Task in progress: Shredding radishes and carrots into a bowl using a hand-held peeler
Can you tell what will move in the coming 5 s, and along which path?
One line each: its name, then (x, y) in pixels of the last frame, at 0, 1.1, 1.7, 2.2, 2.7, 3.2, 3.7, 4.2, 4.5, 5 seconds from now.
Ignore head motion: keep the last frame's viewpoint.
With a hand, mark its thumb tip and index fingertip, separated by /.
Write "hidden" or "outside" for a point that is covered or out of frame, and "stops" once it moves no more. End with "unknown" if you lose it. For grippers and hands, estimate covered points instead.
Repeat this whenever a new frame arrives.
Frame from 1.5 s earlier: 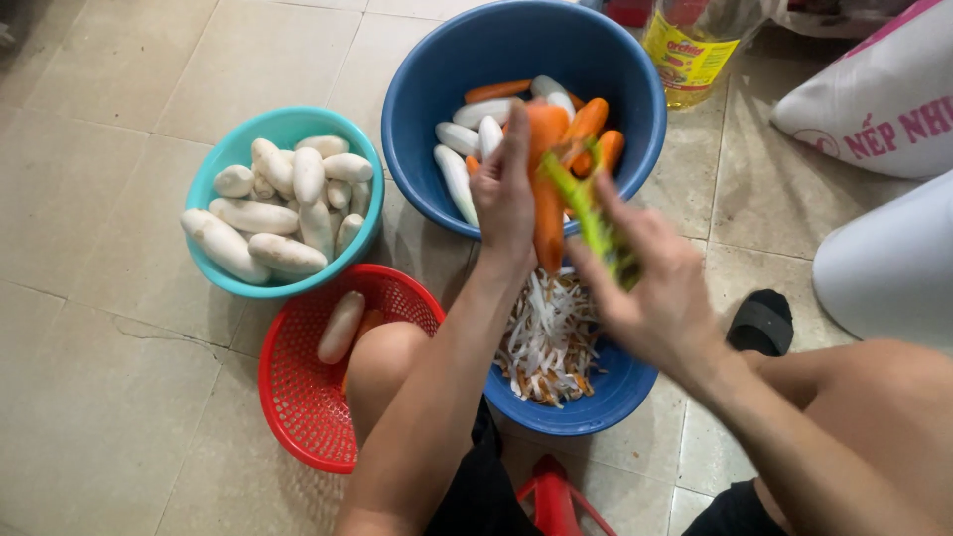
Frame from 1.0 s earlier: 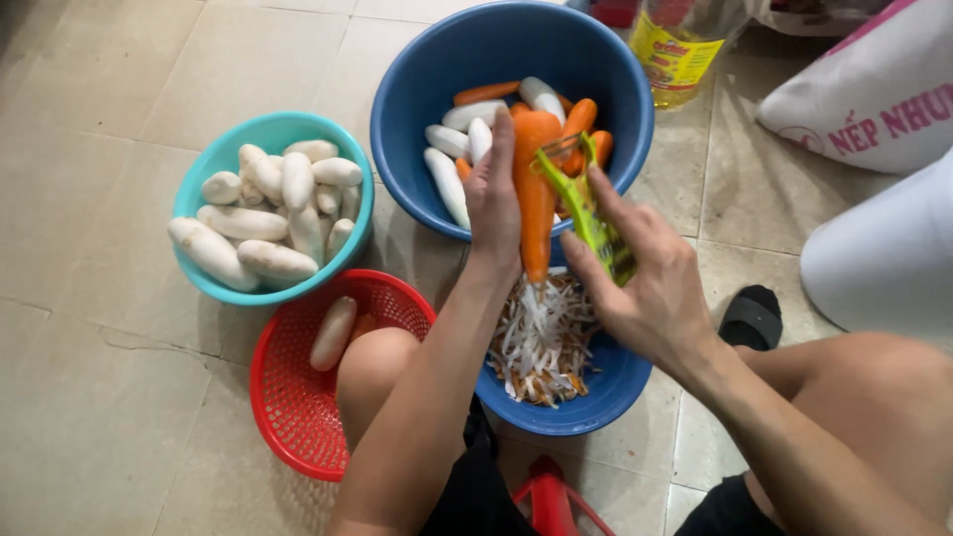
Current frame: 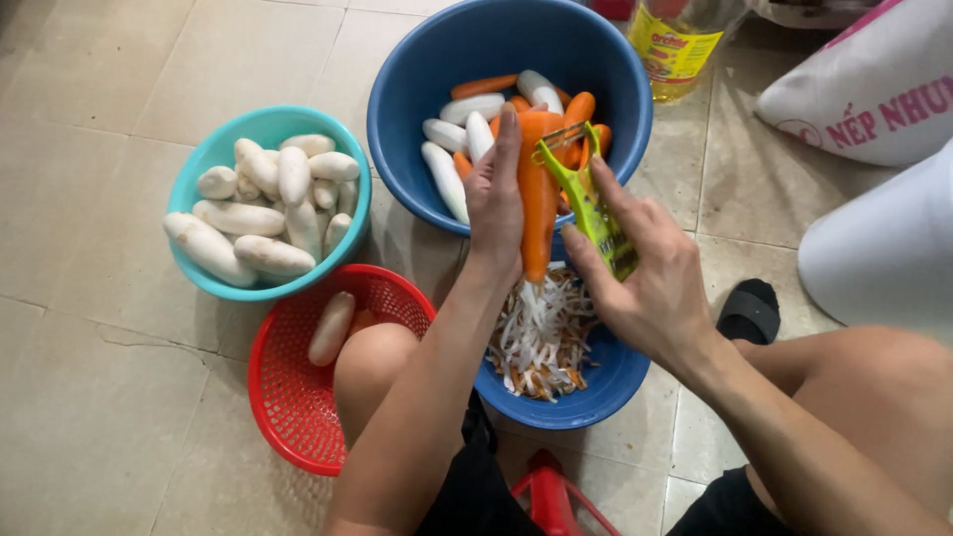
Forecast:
green hand-held peeler: (590, 199) (598, 195) (542, 283) (607, 187) (540, 282) (605, 189) (539, 288) (601, 195) (607, 191) (571, 246)
large orange carrot: (538, 191) (546, 192) (454, 134) (555, 195) (466, 142) (554, 195) (452, 140) (551, 196) (558, 199) (488, 156)
left hand: (505, 115)/(541, 117) (519, 118)/(551, 110) (395, 87)/(459, 78) (536, 124)/(569, 109) (407, 87)/(468, 87) (532, 119)/(571, 110) (391, 90)/(463, 105) (526, 120)/(561, 107) (536, 124)/(555, 101) (431, 96)/(500, 118)
right hand: (570, 238)/(595, 159) (575, 232)/(605, 154) (532, 313)/(541, 241) (584, 224)/(616, 146) (530, 315)/(539, 241) (585, 226)/(615, 145) (531, 319)/(539, 245) (581, 231)/(612, 152) (584, 232)/(615, 153) (553, 281)/(572, 206)

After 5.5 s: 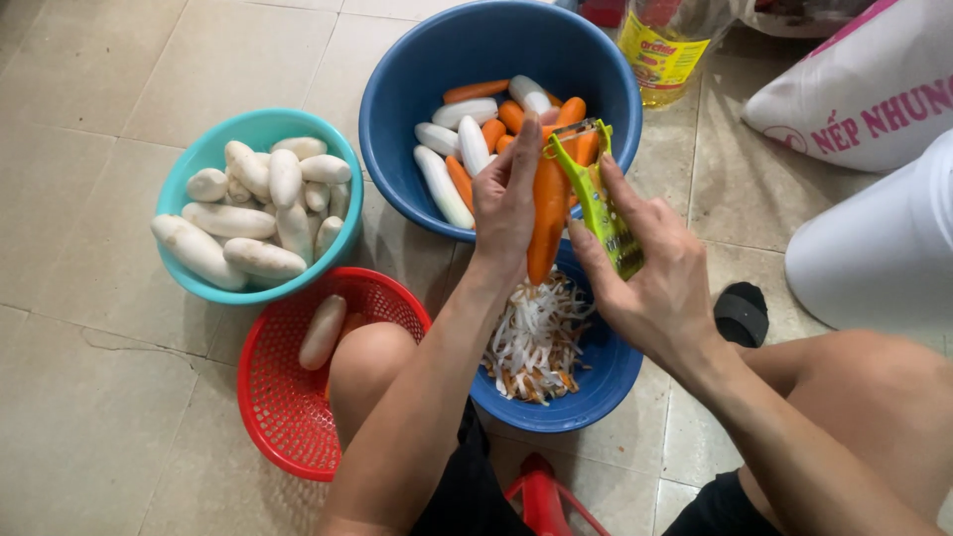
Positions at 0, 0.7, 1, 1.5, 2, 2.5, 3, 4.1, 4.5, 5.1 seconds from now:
green hand-held peeler: (597, 197) (579, 208) (594, 198) (543, 271) (589, 199) (536, 277) (577, 210) (578, 211) (590, 202) (559, 248)
large orange carrot: (548, 201) (527, 192) (545, 206) (453, 150) (538, 200) (473, 151) (528, 196) (525, 194) (539, 206) (481, 171)
left hand: (530, 123)/(557, 109) (500, 113)/(531, 133) (525, 126)/(557, 123) (390, 94)/(461, 99) (516, 119)/(557, 110) (419, 97)/(471, 92) (499, 116)/(541, 112) (496, 111)/(538, 108) (523, 127)/(542, 105) (430, 97)/(487, 110)
right hand: (575, 235)/(606, 157) (562, 247)/(587, 168) (573, 237)/(602, 159) (533, 306)/(544, 231) (573, 238)/(601, 159) (527, 314)/(541, 240) (560, 249)/(587, 170) (559, 251)/(586, 172) (567, 245)/(597, 166) (545, 288)/(563, 208)

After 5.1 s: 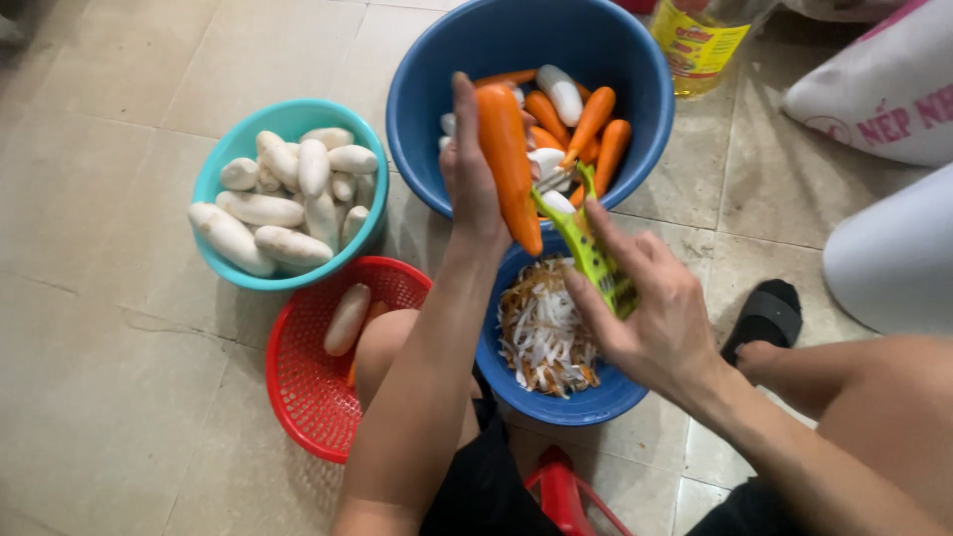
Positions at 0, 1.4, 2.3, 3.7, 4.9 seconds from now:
green hand-held peeler: (585, 241) (583, 266) (573, 305) (614, 226) (623, 217)
large orange carrot: (508, 162) (535, 168) (499, 148) (530, 207) (530, 207)
large white radish: (347, 319) (347, 319) (347, 319) (350, 317) (288, 195)
left hand: (459, 86)/(515, 100) (494, 95)/(538, 74) (441, 87)/(473, 69) (361, 328)/(329, 319) (221, 191)/(275, 162)
right hand: (570, 282)/(591, 201) (571, 304)/(591, 227) (567, 343)/(579, 271) (593, 250)/(611, 192) (611, 255)/(617, 178)

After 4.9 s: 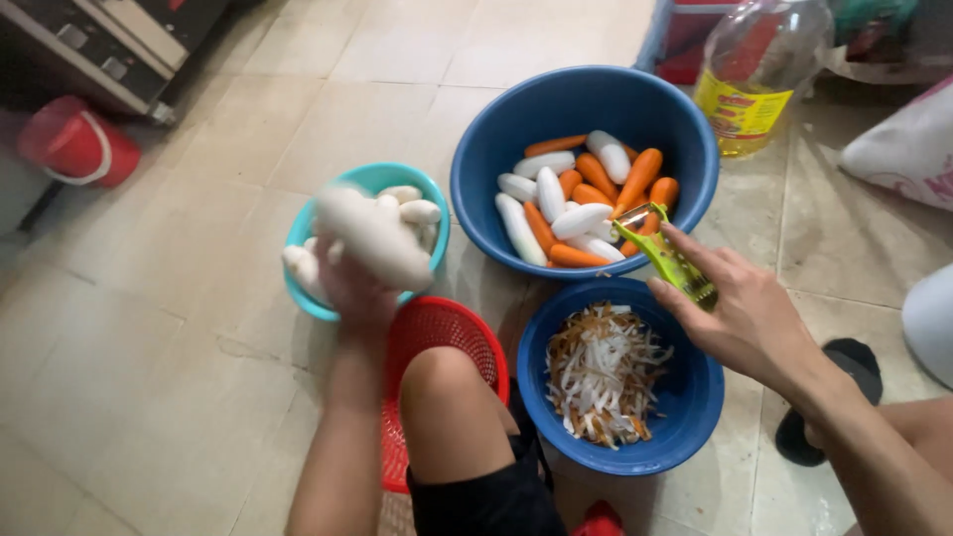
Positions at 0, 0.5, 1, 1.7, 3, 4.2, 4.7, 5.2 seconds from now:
green hand-held peeler: (666, 255) (675, 241) (686, 221) (656, 251) (622, 312) (630, 306) (666, 247) (688, 237)
large white radish: (374, 237) (616, 211) (620, 239) (600, 228) (561, 198) (575, 209) (602, 234) (610, 241)
left hand: (327, 230)/(369, 208) (597, 150)/(641, 158) (610, 179)/(651, 177) (588, 186)/(624, 172) (535, 168)/(557, 160) (559, 182)/(567, 163) (590, 202)/(603, 177) (599, 217)/(608, 182)
right hand: (655, 288)/(660, 221) (653, 272)/(677, 200) (664, 241)/(688, 182) (641, 277)/(656, 216) (613, 342)/(624, 280) (621, 337)/(629, 274) (650, 281)/(670, 212) (661, 274)/(684, 209)

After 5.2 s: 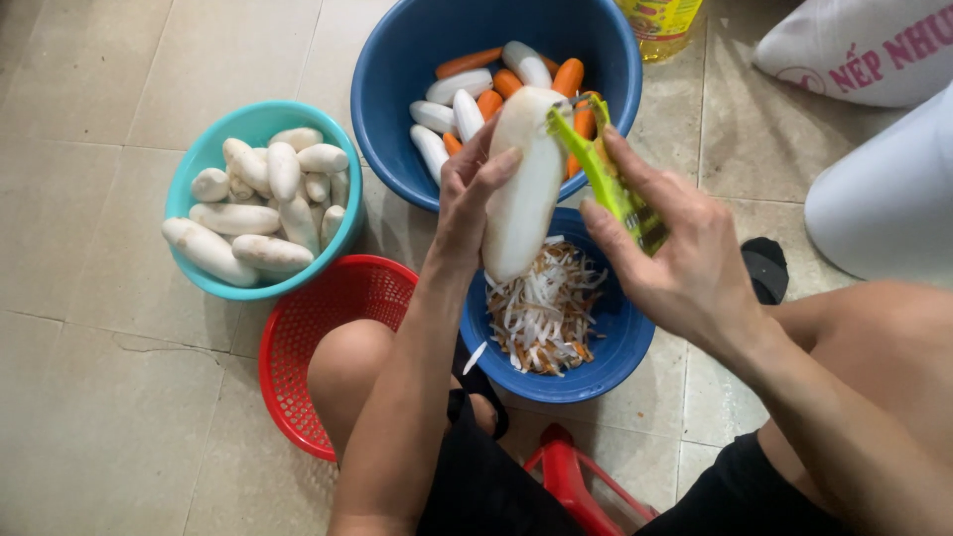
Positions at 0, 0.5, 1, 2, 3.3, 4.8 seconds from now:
green hand-held peeler: (608, 174) (543, 256) (600, 160) (577, 197) (551, 248) (616, 169)
large white radish: (524, 183) (447, 140) (524, 183) (497, 170) (486, 140) (533, 177)
left hand: (507, 157)/(516, 109) (399, 105)/(462, 86) (511, 159)/(529, 110) (474, 133)/(512, 121) (453, 114)/(490, 90) (517, 158)/(528, 96)
right hand: (582, 222)/(601, 140) (536, 292)/(538, 215) (582, 202)/(604, 116) (561, 234)/(577, 153) (542, 286)/(551, 210) (598, 212)/(620, 126)

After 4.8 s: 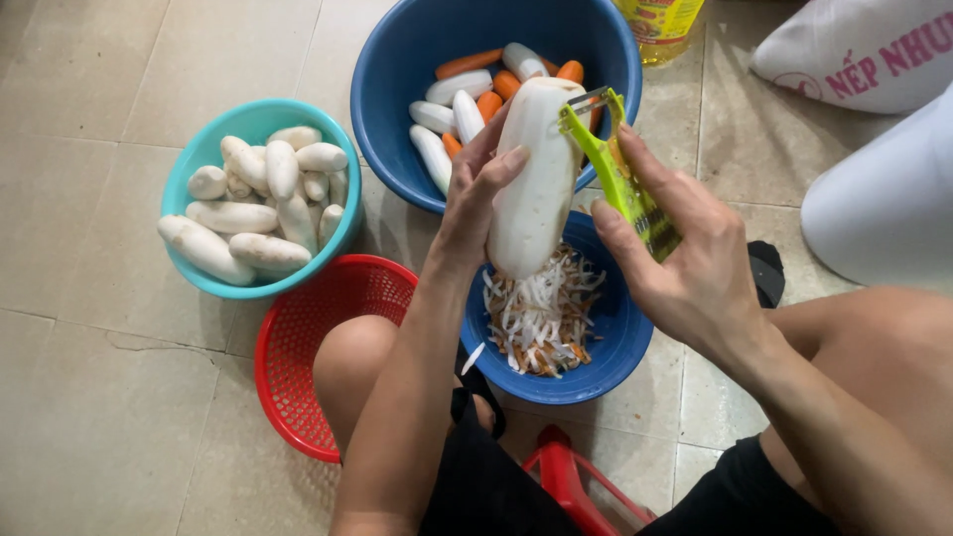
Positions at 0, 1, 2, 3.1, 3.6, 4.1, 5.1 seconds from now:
green hand-held peeler: (619, 170) (552, 257) (543, 276) (611, 181) (563, 249) (613, 175) (621, 167)
large white radish: (535, 177) (444, 124) (441, 124) (534, 178) (454, 133) (544, 200) (530, 200)
left hand: (520, 157)/(531, 96) (395, 101)/(445, 66) (394, 98)/(440, 70) (513, 145)/(531, 115) (405, 103)/(453, 82) (524, 140)/(559, 142) (501, 131)/(564, 112)
right hand: (600, 212)/(624, 127) (545, 299)/(553, 222) (540, 311)/(547, 234) (592, 229)/(614, 144) (555, 290)/(566, 213) (596, 215)/(613, 131) (610, 211)/(621, 127)

